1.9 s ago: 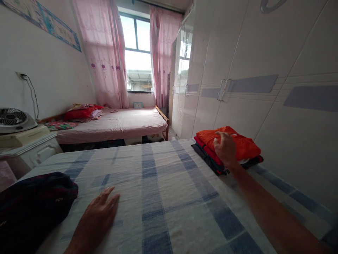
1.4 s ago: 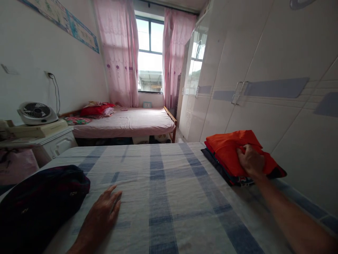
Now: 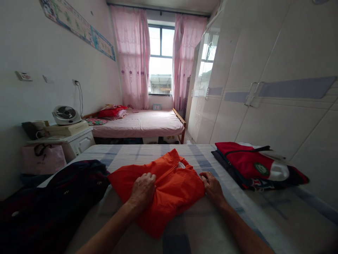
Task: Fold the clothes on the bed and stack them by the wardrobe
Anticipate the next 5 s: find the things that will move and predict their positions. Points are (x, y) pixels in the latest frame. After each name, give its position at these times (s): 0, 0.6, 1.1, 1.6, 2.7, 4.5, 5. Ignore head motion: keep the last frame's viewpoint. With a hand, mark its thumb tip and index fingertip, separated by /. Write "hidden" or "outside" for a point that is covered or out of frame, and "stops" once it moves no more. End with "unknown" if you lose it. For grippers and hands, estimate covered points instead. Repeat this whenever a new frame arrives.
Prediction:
orange garment: (161, 189) hidden hidden (86, 173) stops
red varsity jacket: (254, 162) (254, 162) (254, 162) (254, 162) (206, 152) (133, 182) (86, 198)
right hand: (203, 176)/(199, 176) (203, 177)/(200, 176) (203, 178)/(199, 176) (219, 160)/(215, 156) (209, 128)/(210, 134) (205, 179)/(202, 181) (204, 179)/(202, 181)

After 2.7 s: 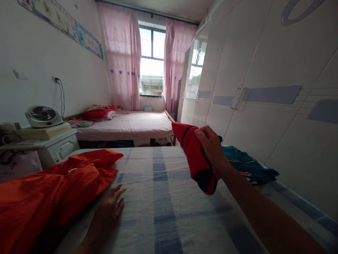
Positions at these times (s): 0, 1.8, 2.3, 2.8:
red varsity jacket: (196, 155) (121, 189) (69, 211) (14, 235)
left hand: (123, 198)/(126, 189) (113, 152)/(115, 146) unknown
right hand: (198, 131)/(200, 137) (196, 180)/(194, 182) stops

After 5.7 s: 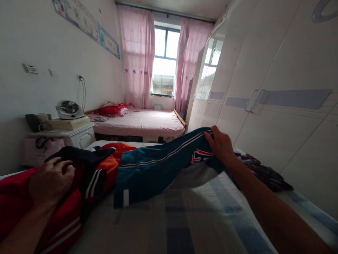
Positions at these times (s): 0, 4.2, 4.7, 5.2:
teal jacket with white stripes: (169, 166) (69, 166) stops
black jacket with red lettering: (261, 173) (240, 169) (211, 137) (210, 180)
right hand: (202, 134)/(204, 134) (238, 156)/(237, 157) (254, 97)/(253, 90) (227, 138)/(223, 131)

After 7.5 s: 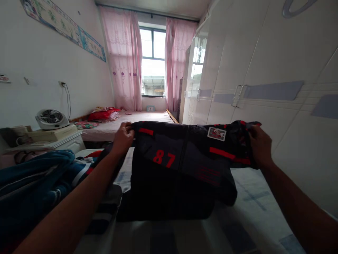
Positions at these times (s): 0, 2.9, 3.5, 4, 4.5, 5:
black jacket with red lettering: (180, 168) (163, 210) (172, 156) (169, 186) (169, 186) (171, 192)
right hand: (244, 132)/(242, 127) (191, 163)/(190, 163) (225, 102)/(229, 99) (239, 189)/(230, 176) (236, 185)/(232, 184) (243, 202)/(240, 197)

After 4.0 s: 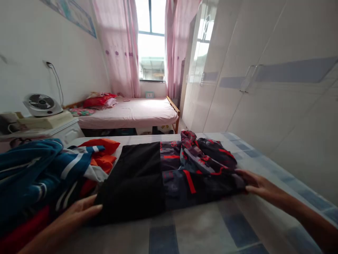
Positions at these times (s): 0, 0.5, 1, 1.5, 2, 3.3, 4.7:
black jacket with red lettering: (169, 176) (169, 178) (171, 184) (173, 183) (184, 176) (172, 185) (170, 187)
right hand: (245, 183)/(235, 169) (243, 179)/(237, 177) (248, 196)/(245, 190) (215, 189)/(213, 192) (215, 190)/(214, 194) (227, 196)/(222, 186) (210, 162)/(206, 157)

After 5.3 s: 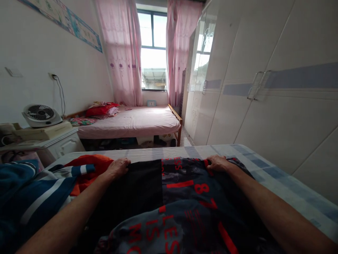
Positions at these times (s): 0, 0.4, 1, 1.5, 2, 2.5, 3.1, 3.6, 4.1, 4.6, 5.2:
black jacket with red lettering: (169, 205) (175, 218) (182, 238) (186, 227) (190, 233) (188, 244) (189, 235) (190, 239) (189, 239) (177, 234) (181, 232)
left hand: (127, 168)/(132, 165) (111, 185)/(116, 183) (104, 216)/(122, 206) (140, 217)/(140, 198) (140, 217)/(141, 198) (129, 208)/(133, 193) (154, 216)/(158, 200) (162, 240)/(168, 235) outside/(103, 251) (120, 208)/(120, 197) (116, 243)/(125, 240)
right hand: (209, 166)/(207, 164) (230, 176)/(229, 173) (235, 184)/(226, 182) (217, 170)/(219, 167) (245, 151)/(243, 149) (213, 188)/(201, 173) (237, 188)/(227, 185) (240, 193)/(233, 191) (240, 185)/(234, 187) (227, 178)/(225, 182) (224, 171)/(223, 177)

